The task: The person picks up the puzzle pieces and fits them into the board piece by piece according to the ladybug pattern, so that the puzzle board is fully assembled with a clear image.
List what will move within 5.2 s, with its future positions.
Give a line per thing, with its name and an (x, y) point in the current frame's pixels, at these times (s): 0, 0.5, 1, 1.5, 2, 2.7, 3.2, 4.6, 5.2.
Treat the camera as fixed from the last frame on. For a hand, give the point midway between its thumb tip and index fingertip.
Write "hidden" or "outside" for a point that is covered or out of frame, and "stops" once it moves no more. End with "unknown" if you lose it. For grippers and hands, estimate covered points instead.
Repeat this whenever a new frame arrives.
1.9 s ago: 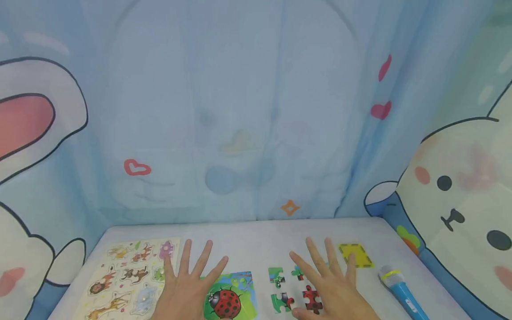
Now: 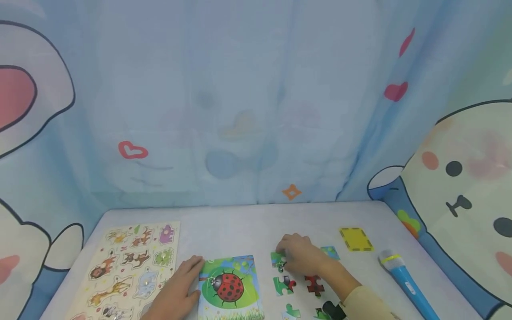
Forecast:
green corner puzzle piece with ladybug eye: (278, 260) (273, 256) (250, 258) (225, 271) (213, 274) (209, 272) (211, 267) stops
blue and green edge puzzle piece: (303, 257) (303, 257) (303, 257) (303, 257) (303, 257) (303, 257) (303, 257) (304, 252) (276, 250)
right hand: (293, 257) (288, 254) (268, 257) (245, 269) (231, 274) (228, 272) (240, 261) (318, 251) (291, 250)

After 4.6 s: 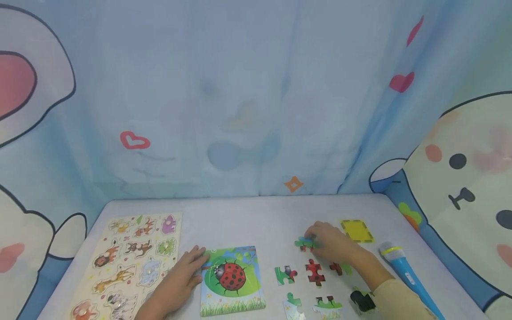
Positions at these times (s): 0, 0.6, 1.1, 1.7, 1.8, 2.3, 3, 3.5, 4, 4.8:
blue and green edge puzzle piece: (306, 244) (278, 242) (246, 253) (231, 255) stops
right hand: (319, 243) (292, 242) (261, 251) (247, 258) (246, 258) (245, 259) (246, 256) (275, 245) (299, 259) (341, 240)

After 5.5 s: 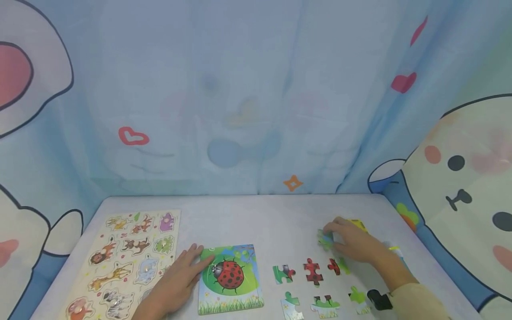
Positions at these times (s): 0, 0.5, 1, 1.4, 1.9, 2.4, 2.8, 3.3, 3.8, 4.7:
blue corner puzzle piece: (326, 238) (288, 236) (253, 252) (245, 256) (245, 255) (244, 254) (246, 250) stops
green puzzle piece with ladybug head: (284, 273) (284, 273) (284, 273) (284, 273) (284, 273) (284, 273) (284, 273) (283, 273) (280, 266) (226, 272)
right hand: (338, 237) (303, 236) (272, 246) (263, 254) (262, 255) (260, 256) (279, 255) (298, 269) (297, 262) (252, 268)

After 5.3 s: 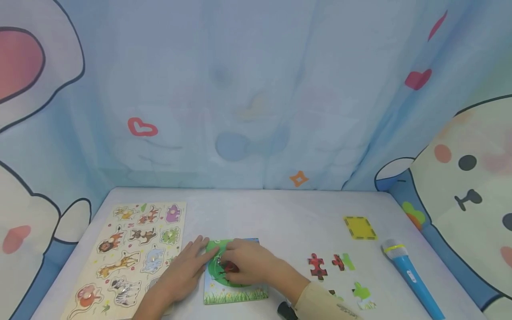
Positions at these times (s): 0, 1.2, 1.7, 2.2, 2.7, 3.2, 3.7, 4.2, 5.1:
right hand: (239, 267) (240, 272) (240, 273) (240, 272) (238, 266) (238, 268) (238, 268) (278, 243) (328, 259)

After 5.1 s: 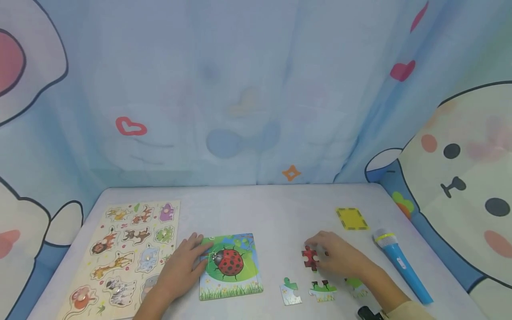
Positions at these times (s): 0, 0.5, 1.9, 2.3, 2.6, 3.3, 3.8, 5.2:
red black-spotted puzzle piece: (310, 258) (308, 252) (234, 258) (230, 260) stops
right hand: (322, 251) (318, 250) (253, 256) (246, 258) (244, 260) (243, 259) (247, 260) (291, 239)

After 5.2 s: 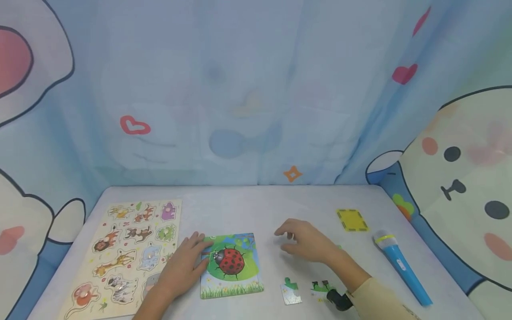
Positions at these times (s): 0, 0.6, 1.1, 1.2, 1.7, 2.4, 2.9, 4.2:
red and lime puzzle piece: hidden (333, 253) (334, 253) (331, 250) (299, 246) (258, 252) (245, 259) (245, 259)
right hand: (292, 239) (340, 243) (346, 249) (344, 248) (315, 245) (276, 249) (262, 256) (261, 258)

